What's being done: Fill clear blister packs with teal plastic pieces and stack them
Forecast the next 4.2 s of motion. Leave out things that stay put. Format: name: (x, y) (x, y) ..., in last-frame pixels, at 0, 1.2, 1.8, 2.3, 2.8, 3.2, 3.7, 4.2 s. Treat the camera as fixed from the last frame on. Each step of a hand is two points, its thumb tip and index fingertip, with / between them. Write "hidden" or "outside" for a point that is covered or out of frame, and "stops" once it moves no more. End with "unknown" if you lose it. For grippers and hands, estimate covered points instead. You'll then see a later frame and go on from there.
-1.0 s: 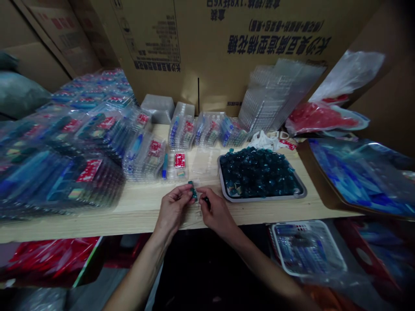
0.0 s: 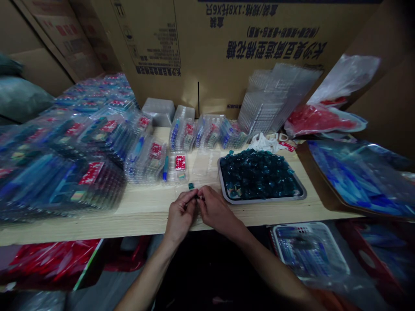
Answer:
teal plastic gem: hidden hidden hidden (193, 193) (188, 198) (197, 207) stops
teal plastic gem: hidden hidden hidden hidden hidden (207, 199) (201, 196) (194, 193)
left hand: (198, 200)/(201, 190) (194, 198)/(194, 200) (194, 198)/(193, 200) (190, 195)/(190, 195) (190, 200)/(191, 195) (197, 211)/(204, 208) (198, 203)/(202, 194) (198, 195)/(195, 187)

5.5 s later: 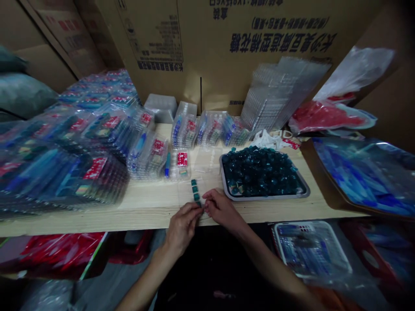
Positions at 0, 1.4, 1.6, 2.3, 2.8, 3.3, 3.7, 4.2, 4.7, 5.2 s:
clear blister tray with five pockets: (196, 196) (131, 200) (165, 186) (179, 188) (186, 187) (190, 185) (132, 181) (68, 178) (77, 171) (77, 171)
blister tray with blue pen and red card: (178, 165) (179, 191) (176, 196) (182, 190) (187, 189) (192, 185) (132, 182) (69, 180) (77, 173) (77, 173)
teal plastic gem: (194, 182) (152, 185) (182, 175) (177, 173) (178, 171) (183, 168) (111, 156) hidden hidden hidden
teal plastic gem: (195, 189) (142, 193) (174, 180) (178, 179) (181, 178) (186, 177) (118, 169) hidden hidden hidden
teal plastic gem: (196, 196) (130, 200) (165, 186) (179, 186) (184, 187) (188, 185) (123, 182) hidden hidden hidden
teal plastic gem: (198, 203) (112, 211) (153, 193) (177, 194) (184, 195) (189, 195) (118, 196) hidden hidden hidden
teal plastic gem: hidden (95, 222) (142, 200) (177, 202) (186, 203) (191, 203) (119, 210) hidden hidden hidden
left hand: (200, 213)/(208, 212) (110, 225)/(96, 212) (145, 202)/(132, 191) (169, 193)/(168, 188) (176, 197)/(173, 189) (181, 190)/(173, 180) (87, 200)/(72, 186) (80, 198)/(70, 183) (102, 192)/(78, 174) (203, 159)/(193, 150)
right hand: (208, 204)/(203, 199) (189, 209)/(184, 189) (186, 196)/(187, 181) (188, 175)/(189, 169) (198, 186)/(196, 174) (201, 184)/(209, 170) (128, 184)/(147, 146) (71, 179)/(73, 177) (211, 168)/(206, 161) (254, 166)/(252, 162)

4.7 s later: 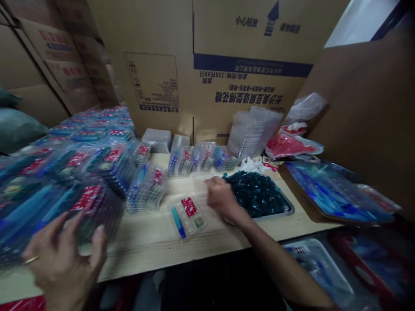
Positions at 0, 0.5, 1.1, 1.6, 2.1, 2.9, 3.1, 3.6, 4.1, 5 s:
clear blister tray with five pockets: hidden hidden (204, 190) (212, 191) (205, 193) (223, 191) (240, 189) (224, 222) (210, 227) (212, 227)
clear blister tray with five pockets: hidden hidden hidden hidden hidden (206, 187) (184, 164) (198, 187) stops
left hand: (107, 229)/(88, 210) (200, 186)/(190, 178) (194, 191)/(187, 186) (212, 197)/(209, 198) (209, 196)/(206, 195) (207, 181)/(207, 182) (186, 168)/(185, 170) (225, 204)/(214, 195) (204, 214)/(200, 205) (198, 215)/(195, 209)
right hand: (210, 194)/(205, 188) (246, 190)/(244, 187) (247, 187)/(242, 181) (212, 195)/(209, 180) (211, 192)/(201, 180) (230, 187)/(225, 188) (252, 182)/(248, 181) (242, 205)/(237, 196) (227, 214)/(221, 211) (240, 202)/(239, 200)

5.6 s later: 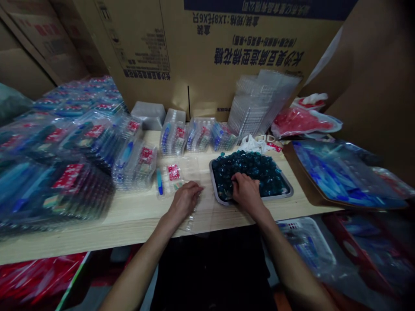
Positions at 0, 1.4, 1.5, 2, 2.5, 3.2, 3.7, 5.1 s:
left hand: (198, 193)/(205, 192) (209, 188)/(208, 176) (206, 188)/(207, 180) (191, 190)/(191, 187) (196, 192)/(193, 183) (201, 196)/(200, 191) (192, 192)/(193, 187) (205, 196)/(202, 187)
right hand: (235, 182)/(232, 181) (210, 184)/(207, 180) (210, 183)/(207, 180) (227, 185)/(221, 180) (204, 195)/(197, 188) (205, 200)/(201, 197) (215, 190)/(210, 187) (205, 194)/(205, 192)

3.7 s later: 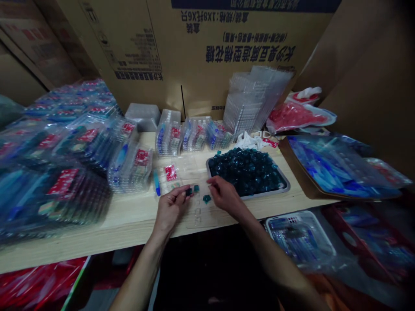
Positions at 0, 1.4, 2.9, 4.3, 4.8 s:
teal plastic gem: (189, 192) (199, 191) (196, 196) (197, 191) (197, 191)
left hand: (189, 192)/(190, 187) (202, 195)/(199, 187) (193, 197)/(192, 188) (197, 203)/(201, 205) (199, 199)/(203, 195)
right hand: (212, 188)/(207, 186) (202, 193)/(203, 191) (202, 197)/(199, 198) (248, 178)/(243, 170) (240, 173)/(235, 172)

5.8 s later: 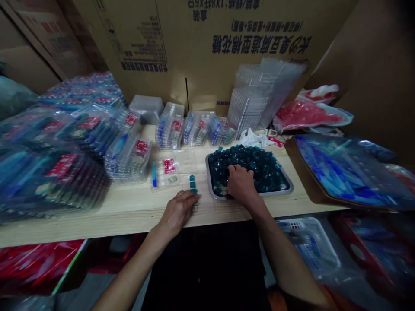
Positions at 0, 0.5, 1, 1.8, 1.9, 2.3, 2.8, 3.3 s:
clear blister tray with five pockets: (195, 198) (195, 198) (195, 198) (195, 198) (195, 198) (192, 195) (187, 216) (184, 197)
teal plastic gem: (192, 178) (192, 178) (192, 178) (192, 178) (192, 178) (192, 178) (187, 202) hidden
teal plastic gem: (193, 185) (193, 185) (193, 185) (193, 185) (193, 185) (193, 185) (188, 209) hidden
teal plastic gem: (194, 191) (194, 191) (194, 191) (194, 191) (194, 191) (194, 191) (189, 215) hidden
teal plastic gem: hidden (194, 199) (193, 201) (193, 201) (193, 201) (193, 201) (186, 224) hidden
teal plastic gem: hidden (208, 181) (195, 188) (189, 192) (189, 196) (188, 210) (187, 229) hidden
left hand: (193, 202)/(203, 199) (194, 192)/(195, 183) (197, 191)/(195, 183) (188, 194)/(185, 188) (190, 201)/(191, 196) (197, 212)/(204, 210) (180, 252)/(193, 240) (164, 203)/(162, 189)
right hand: (231, 177)/(229, 172) (214, 186)/(208, 180) (204, 197)/(194, 187) (200, 201)/(193, 196) (205, 201)/(200, 190) (203, 206)/(199, 196) (225, 237)/(197, 219) (208, 201)/(197, 199)

